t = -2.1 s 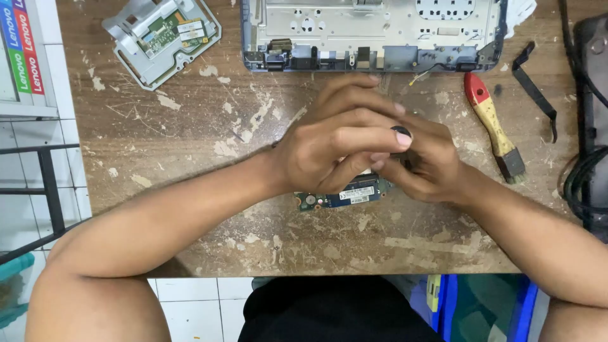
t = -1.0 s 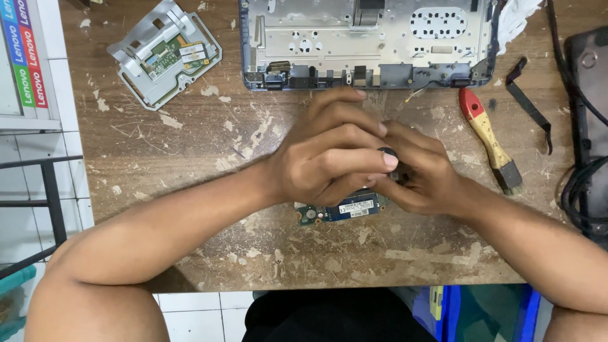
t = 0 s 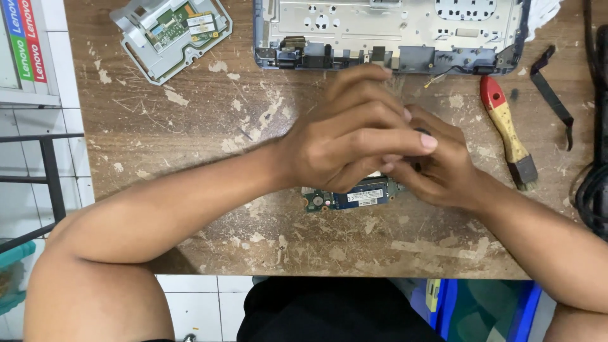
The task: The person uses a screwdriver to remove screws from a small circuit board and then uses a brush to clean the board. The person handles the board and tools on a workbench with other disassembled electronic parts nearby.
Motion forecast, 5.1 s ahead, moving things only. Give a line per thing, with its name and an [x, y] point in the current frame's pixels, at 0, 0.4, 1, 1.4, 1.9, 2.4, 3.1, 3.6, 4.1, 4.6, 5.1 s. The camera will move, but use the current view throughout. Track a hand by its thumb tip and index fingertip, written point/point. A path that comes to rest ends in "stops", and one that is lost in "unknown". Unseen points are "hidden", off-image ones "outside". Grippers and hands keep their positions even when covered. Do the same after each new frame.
orange and black screwdriver: [418, 138] [414, 135] [410, 133] [408, 149] [403, 146] [405, 148] [402, 143] [390, 132] [389, 130] [389, 129] [395, 132]
left hand: [405, 150]/[422, 140] [396, 155]/[421, 140] [396, 161]/[416, 137] [413, 164]/[411, 149] [411, 167]/[407, 150] [406, 164]/[411, 150] [389, 161]/[413, 138] [393, 157]/[412, 126] [400, 155]/[416, 118] [404, 151]/[417, 115] [380, 149]/[415, 122]
right hand: [378, 162]/[385, 150] [386, 154]/[382, 126] [390, 153]/[383, 142] [389, 168]/[383, 142] [390, 166]/[387, 139] [381, 153]/[384, 138] [380, 153]/[377, 140] [380, 147]/[377, 136] [386, 144]/[380, 136] [391, 143]/[383, 144] [385, 147]/[383, 139]

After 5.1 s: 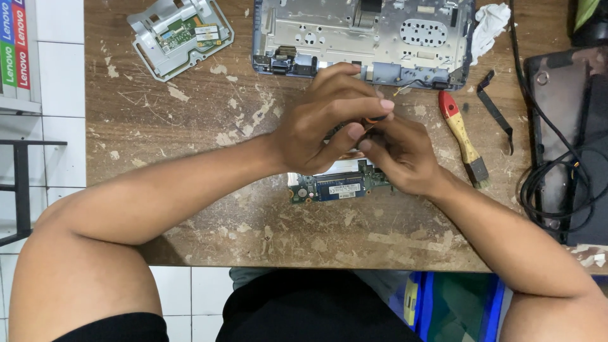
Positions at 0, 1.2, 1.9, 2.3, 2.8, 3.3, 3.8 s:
orange and black screwdriver: [371, 123] [367, 123] [372, 122] [371, 129] [369, 122] [372, 122] [412, 91]
left hand: [358, 130]/[385, 108] [380, 135]/[389, 106] [372, 136]/[390, 106] [380, 134]/[387, 111] [366, 132]/[390, 104] [378, 139]/[385, 108] [359, 93]/[375, 87]
right hand: [363, 140]/[361, 135] [363, 138]/[363, 136] [361, 138]/[361, 141] [351, 148]/[360, 121] [358, 138]/[357, 130] [362, 138]/[356, 129] [391, 114]/[388, 98]

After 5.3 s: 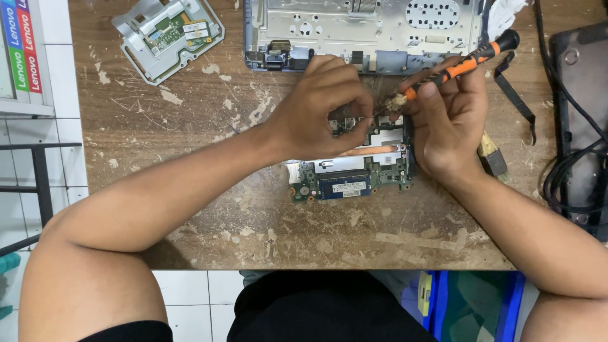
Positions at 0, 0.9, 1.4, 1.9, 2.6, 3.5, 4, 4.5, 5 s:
orange and black screwdriver: [447, 75] [430, 93] [370, 144] [362, 148] [343, 164] [364, 167] [367, 171] [351, 143] [357, 165]
left hand: [373, 123]/[367, 120] [357, 102]/[369, 106] [344, 87]/[365, 97] [342, 89]/[365, 99] [333, 91]/[365, 95] [360, 183]/[378, 165] [359, 182]/[377, 165] [364, 164]/[364, 153] [340, 168]/[354, 160]
right hand: [426, 84]/[435, 77] [395, 111]/[414, 88] [346, 166]/[353, 142] [338, 168]/[346, 146] [320, 179]/[328, 156] [352, 172]/[357, 160] [339, 167]/[343, 150] [340, 159]/[351, 155] [325, 170]/[348, 158]

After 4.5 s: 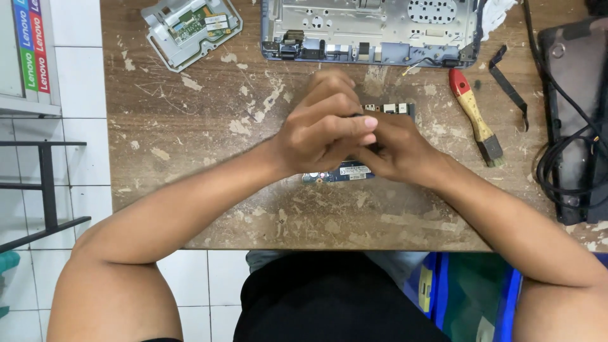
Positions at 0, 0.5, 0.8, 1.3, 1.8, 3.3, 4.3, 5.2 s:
orange and black screwdriver: [360, 123] [366, 141] [357, 154] [352, 155] [351, 151] [345, 146] [344, 140] [350, 140]
left hand: [373, 138]/[374, 125] [352, 142]/[365, 133] [352, 157]/[363, 145] [363, 158]/[363, 155] [349, 159]/[356, 150] [362, 157]/[352, 146] [358, 148]/[349, 140] [332, 147]/[352, 139]
right hand: [348, 142]/[358, 138] [336, 147]/[357, 138] [346, 147]/[349, 146] [344, 164]/[336, 136] [347, 153]/[334, 145] [338, 163]/[336, 137] [341, 157]/[337, 129] [341, 153]/[329, 137]

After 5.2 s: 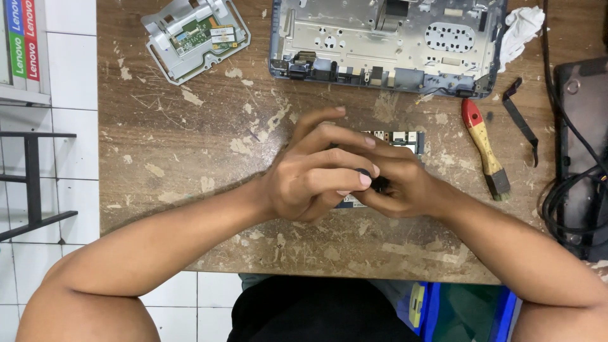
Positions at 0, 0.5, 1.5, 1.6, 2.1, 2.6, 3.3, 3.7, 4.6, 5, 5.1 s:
orange and black screwdriver: [361, 176] [359, 164] [357, 167] [356, 165] [361, 169] [357, 164] [358, 159] [359, 162] stops
left hand: [344, 188]/[365, 180] [344, 174]/[363, 168] [373, 183]/[362, 160] [362, 174]/[362, 154] [374, 185]/[361, 163] [370, 174]/[359, 161] [360, 175]/[360, 155] [372, 170]/[364, 156] [358, 163]/[367, 159] [363, 182]/[366, 163] [357, 173]/[367, 159]
right hand: [349, 184]/[337, 167] [349, 183]/[336, 172] [353, 184]/[346, 160] [348, 179]/[341, 163] [354, 187]/[347, 159] [346, 178]/[346, 165] [344, 180]/[341, 160] [346, 171]/[348, 164] [348, 177]/[346, 170] [350, 174]/[348, 162] [348, 176]/[338, 164]

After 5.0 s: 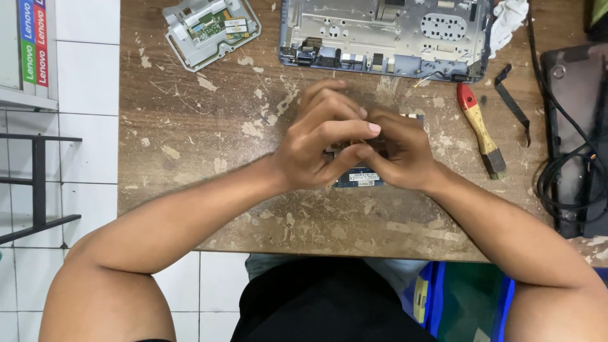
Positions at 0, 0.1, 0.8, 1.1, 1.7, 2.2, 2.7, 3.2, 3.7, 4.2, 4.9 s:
orange and black screwdriver: [363, 139] [364, 136] [364, 135] [357, 133] [363, 127] [366, 126] [363, 131] [373, 136] stops
left hand: [369, 150]/[372, 131] [363, 141]/[373, 128] [367, 143]/[371, 128] [364, 147]/[365, 122] [356, 138]/[373, 117] [356, 135]/[375, 114] [376, 146]/[373, 109] [383, 154]/[372, 134] [379, 158]/[382, 134] [368, 143]/[391, 128] [365, 142]/[386, 129]
right hand: [357, 146]/[354, 138] [355, 149]/[345, 139] [354, 148]/[350, 136] [353, 146]/[349, 134] [352, 144]/[345, 132] [355, 141]/[349, 138] [350, 148]/[345, 139] [351, 152]/[344, 138] [348, 160]/[338, 142] [354, 154]/[356, 154] [354, 149]/[351, 148]

